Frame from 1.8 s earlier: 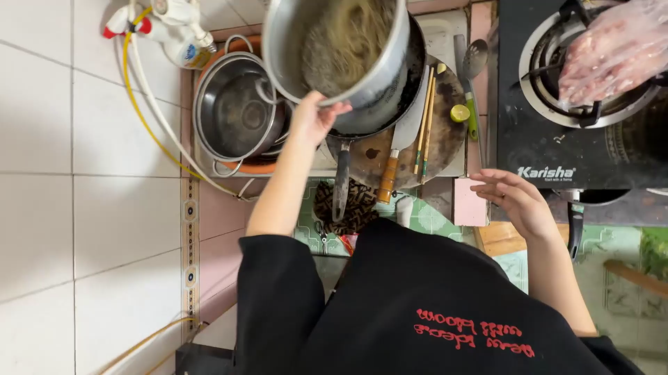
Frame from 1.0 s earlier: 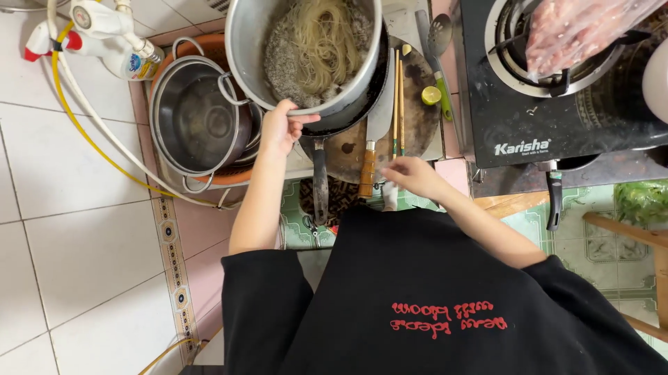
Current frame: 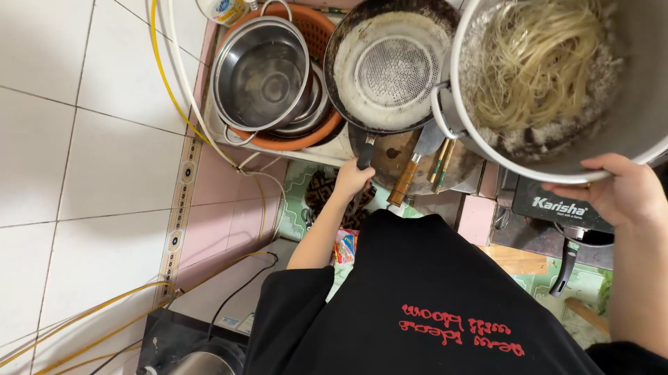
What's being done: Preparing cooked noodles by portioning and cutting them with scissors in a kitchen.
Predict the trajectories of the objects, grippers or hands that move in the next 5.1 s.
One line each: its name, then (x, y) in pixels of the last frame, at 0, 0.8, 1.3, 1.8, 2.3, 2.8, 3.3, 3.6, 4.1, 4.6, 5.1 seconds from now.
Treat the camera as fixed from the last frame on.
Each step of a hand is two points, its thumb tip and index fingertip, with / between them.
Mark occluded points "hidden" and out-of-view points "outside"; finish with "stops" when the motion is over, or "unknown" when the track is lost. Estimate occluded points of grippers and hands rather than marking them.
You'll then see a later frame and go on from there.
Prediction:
large aluminium pot: (569, 73) (561, 92) (533, 69) (441, 62) (412, 70) (404, 77) (400, 81) (409, 80) (420, 75) (420, 75) (410, 86)
bunch of cooked noodles: (541, 63) (530, 98) (496, 83) (432, 76) (417, 81) (412, 83) (407, 90) (420, 90) (427, 85) stops
worn black frying pan: (395, 67) (335, 87) (258, 51) (265, 48) (272, 49) (270, 50) stops
pair of wooden chopsticks: (441, 161) (441, 161) (441, 161) (441, 161) (441, 161) (489, 124) (537, 118) (541, 106) (625, 103) stops
wooden-handled knife: (416, 158) (416, 158) (416, 158) (416, 158) (416, 158) (416, 158) (416, 158) (416, 158) (471, 151) (504, 131) (513, 121)
lime half: (511, 136) (511, 136) (511, 136) (511, 136) (511, 136) (511, 136) (511, 136) (510, 135) (530, 126) stops
left hand: (371, 170)/(369, 171) (296, 218)/(292, 217) (258, 142)/(256, 147) (256, 133)/(254, 139) (264, 138)/(254, 137) (260, 139)/(244, 137) (340, 114)/(313, 90) (351, 115)/(324, 95) (397, 187)/(387, 174) (471, 213)/(472, 190) (359, 111)/(343, 82)
right hand: (591, 157)/(565, 161) (602, 182)/(573, 197) (562, 149)/(539, 160) (458, 123)/(442, 129) (415, 130)/(409, 135) (448, 168)/(459, 162) (466, 162)/(475, 159) (482, 150)/(488, 146) (413, 173)/(432, 187) (468, 175)/(483, 187) (465, 130)/(471, 144)

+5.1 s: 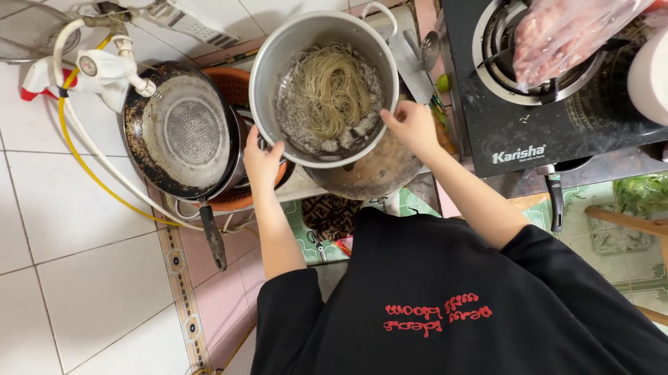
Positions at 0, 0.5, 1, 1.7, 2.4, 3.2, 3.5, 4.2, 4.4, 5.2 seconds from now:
large aluminium pot: (325, 90) (348, 115) (343, 111) stops
bunch of cooked noodles: (333, 92) (361, 116) stops
left hand: (281, 141)/(255, 122) (288, 154)/(272, 129) (347, 142)/(333, 118) outside outside outside outside outside outside (479, 184)/(465, 152)
right hand: (382, 113)/(396, 122) (405, 153)/(413, 158) (463, 194)/(458, 194) outside outside outside outside outside outside (621, 80)/outside

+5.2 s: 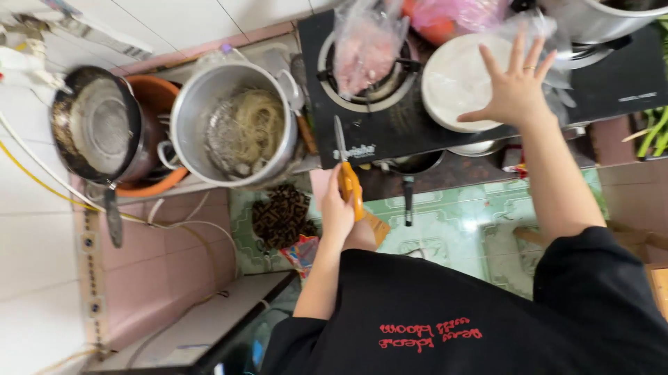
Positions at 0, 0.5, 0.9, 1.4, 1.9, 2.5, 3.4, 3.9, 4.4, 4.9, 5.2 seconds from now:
large aluminium pot: (234, 123) (234, 123) (234, 123) (284, 121) (276, 127) (367, 172) (355, 171) (359, 172) (384, 144) (413, 43) (405, 44)
bunch of cooked noodles: (258, 125) (258, 125) (258, 125) (298, 117) (296, 117) (374, 163) (359, 158) (361, 163) (391, 143) (418, 57) (406, 59)
orange-handled scissors: (347, 172) (299, 149) (256, 159) (169, 141) (161, 134) (257, 155) (227, 177) (227, 178) (259, 128) (309, 8) (296, 5)
clear plastic bag: (475, 78) (456, 7) (306, 17) (305, 40) stops
plastic bag of raw meat: (365, 52) (365, 52) (365, 52) (365, 52) (365, 52) (365, 52) (270, 83) (270, 92) stops
left hand: (353, 193)/(339, 166) (344, 205)/(339, 174) (306, 221)/(296, 192) (213, 161)/(195, 162) (200, 160)/(181, 152) (290, 187)/(277, 175) (294, 198)/(280, 188) (288, 197)/(276, 189) (299, 164)/(285, 150) (325, 69)/(310, 55) (320, 72)/(304, 61)
right hand: (459, 118)/(479, 47) (457, 27)/(479, 7) (312, 33)/(328, 9) (342, 90)/(350, 79) (361, 92)/(354, 79) (449, 92)/(457, 89) (271, 50)/(279, 54) (406, 109)/(426, 99) (484, 111)/(476, 126) (510, 25)/(503, 39) (428, 50)/(430, 4)

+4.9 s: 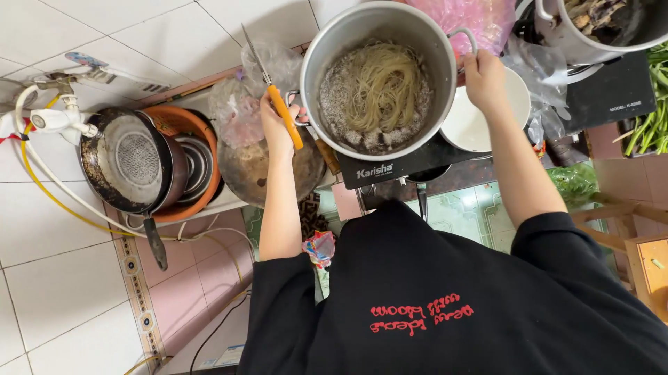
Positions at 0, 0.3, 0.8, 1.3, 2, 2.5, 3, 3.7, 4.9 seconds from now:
large aluminium pot: (378, 81) (372, 81) (372, 83) (370, 91) (372, 96) (325, 147) (267, 186) (264, 181) (254, 180)
bunch of cooked noodles: (384, 89) (373, 90) (374, 97) (374, 106) (381, 71) hidden hidden (484, 118) (373, 174)
orange-handled scissors: (274, 94) (272, 105) (275, 110) (272, 116) (271, 122) (239, 205) (223, 261) (222, 251) (316, 182)
white bowl: (485, 112) (485, 112) (485, 112) (485, 112) (485, 112) (485, 112) (485, 112) (485, 112) (375, 180)
left hand: (294, 106)/(277, 92) (291, 111)/(273, 99) (293, 113)/(272, 101) (290, 122)/(270, 111) (292, 129)/(278, 116) (261, 201)/(244, 196) (243, 250)/(227, 251) (234, 239)/(230, 238) (328, 185)/(315, 171)
right hand: (467, 53)/(463, 63) (394, 83)/(391, 39) (385, 110)/(352, 59) (381, 90)/(373, 80) (390, 64)/(385, 39) unknown

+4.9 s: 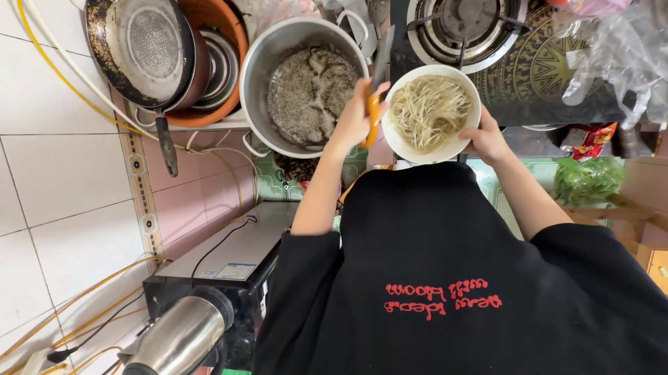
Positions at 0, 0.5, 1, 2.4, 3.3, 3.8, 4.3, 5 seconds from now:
bunch of cooked noodles: (428, 109) (433, 99) (441, 99) (411, 96) (409, 90) stops
orange-handled scissors: (374, 98) (390, 98) (429, 78) (402, 153) (411, 138) (410, 129) (409, 145) (414, 126)
white bowl: (431, 115) (435, 101) (435, 100) (412, 97) stops
left hand: (387, 104)/(375, 85) (390, 115)/(378, 95) (423, 102)/(417, 76) (403, 170)/(412, 166) (418, 151)/(421, 149) (418, 146)/(424, 144) (414, 155)/(423, 155) (422, 136)/(428, 140)
right hand: (462, 135)/(462, 100) (455, 128)/(460, 100) (454, 126)/(461, 107) (429, 101)/(437, 85) (435, 84)/(440, 80) (434, 98)/(438, 83) (439, 89)/(444, 71) (435, 103)/(435, 77)

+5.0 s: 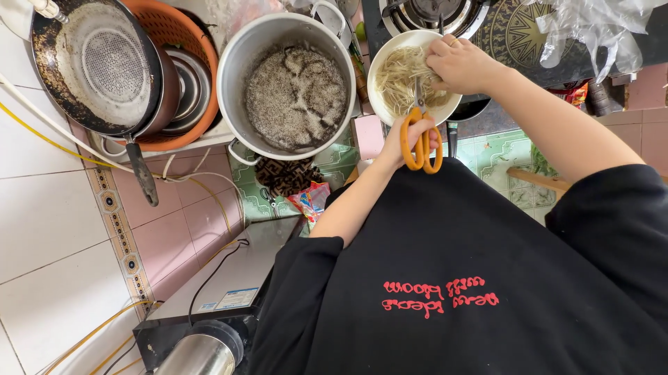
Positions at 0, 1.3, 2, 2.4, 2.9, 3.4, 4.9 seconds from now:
bunch of cooked noodles: (410, 79) (418, 77) (426, 70) (426, 78) (425, 72) (428, 74) (434, 75)
orange-handled scissors: (420, 112) (418, 106) (399, 147) (440, 123) (424, 136) (449, 111) (448, 139)
left hand: (430, 122)/(435, 125) (426, 117)/(432, 117) (399, 167)/(417, 157) (429, 144)/(460, 127) (426, 148)/(441, 141) (446, 137)/(473, 114) (443, 164)/(468, 138)
right hand: (436, 88)/(432, 62) (454, 74)/(452, 65) (469, 47)/(466, 33) (470, 52)/(463, 38) (460, 49)/(455, 37) (463, 47)/(452, 38) (489, 12)/(481, 17)

